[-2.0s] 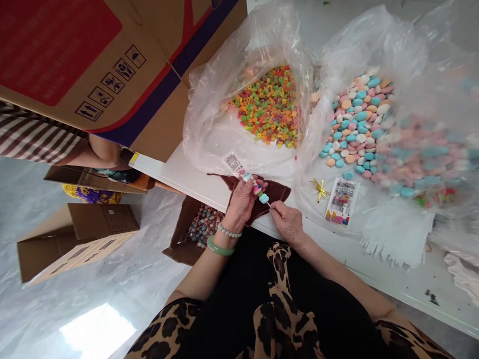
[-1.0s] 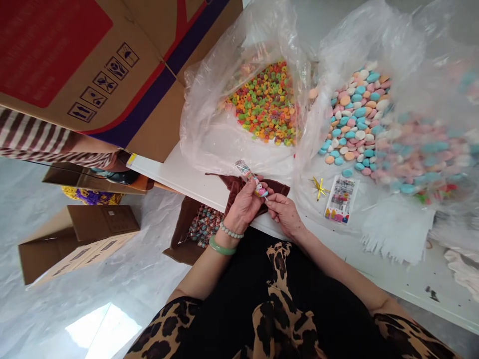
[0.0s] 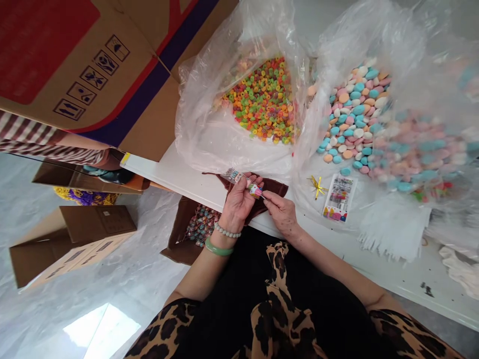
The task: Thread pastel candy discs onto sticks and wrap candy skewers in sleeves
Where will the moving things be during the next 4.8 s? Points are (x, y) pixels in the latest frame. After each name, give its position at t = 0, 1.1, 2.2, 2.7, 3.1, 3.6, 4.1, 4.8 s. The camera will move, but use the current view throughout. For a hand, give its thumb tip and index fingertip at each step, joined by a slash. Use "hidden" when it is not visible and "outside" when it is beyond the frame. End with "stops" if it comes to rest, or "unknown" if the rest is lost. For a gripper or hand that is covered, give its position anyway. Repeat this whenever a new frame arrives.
candy skewer in printed sleeve: (248, 184) (246, 183) (257, 174) (255, 173) (247, 175) (248, 177) (255, 181) (254, 184)
left hand: (247, 176)/(249, 175) (253, 177)/(253, 179) (256, 181)/(259, 185) (268, 188)/(265, 187) (259, 183)/(264, 183) (263, 187)/(267, 184) (267, 187)/(270, 191) (274, 193)/(277, 189)
right hand: (264, 201)/(258, 193) (260, 200)/(254, 202) (266, 198)/(264, 201) (264, 198)/(265, 203) (261, 201)/(260, 205) (265, 199)/(263, 199) (261, 196)/(264, 199) (269, 196)/(269, 199)

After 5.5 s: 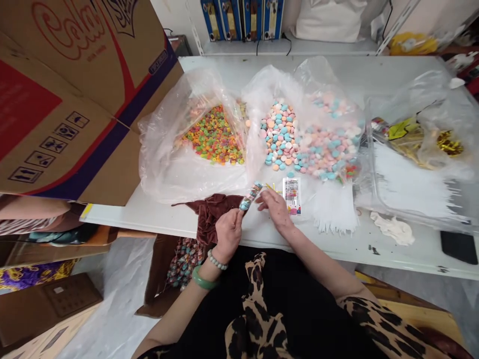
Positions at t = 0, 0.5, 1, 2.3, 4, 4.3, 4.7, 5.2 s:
candy skewer in printed sleeve: (249, 198) (232, 195) (237, 194) (247, 205) hidden hidden hidden hidden
bunch of gold twist ties: (273, 187) (273, 187) (273, 187) (273, 187) (273, 187) (273, 187) (273, 187) (274, 199)
single gold twist tie: hidden (275, 187) (277, 187) (234, 208) hidden hidden hidden hidden
left hand: (244, 213)/(242, 217) (232, 207)/(230, 213) (235, 205)/(234, 211) (239, 210)/(239, 219) unknown
right hand: (263, 193)/(260, 196) (280, 191)/(278, 195) (278, 191)/(279, 192) (236, 214)/(235, 204) (231, 235)/(232, 237) (273, 212)/(269, 212) (292, 199)/(296, 193) (292, 197)/(294, 192)

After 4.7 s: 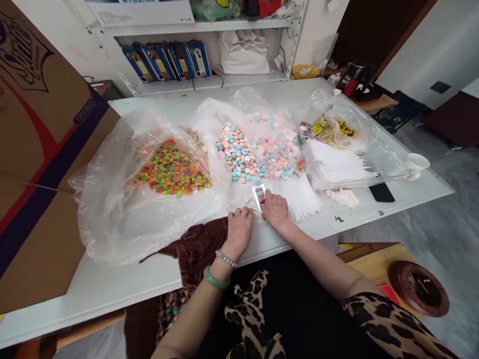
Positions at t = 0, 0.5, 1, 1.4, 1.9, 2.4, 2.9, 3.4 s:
stack of printed sleeves: (260, 197) (259, 198) (262, 202) (285, 196) (284, 205) (284, 210) (274, 213) (281, 213)
bunch of gold twist ties: (249, 206) (251, 209) (251, 206) (235, 200) (243, 202) (229, 197) (239, 196) (228, 196)
left hand: (249, 220)/(251, 215) (249, 212)/(247, 200) (247, 208)/(247, 210) (235, 199)/(233, 202) (240, 205)/(241, 208) (232, 201)/(227, 207) (238, 197)/(237, 201) (233, 199)/(232, 204)
right hand: (266, 203)/(268, 196) (265, 202)/(265, 197) (264, 204)/(263, 198) (281, 198)/(284, 195) (282, 207)/(284, 205) (283, 211)/(282, 205) (273, 215)/(270, 209) (279, 217)/(275, 209)

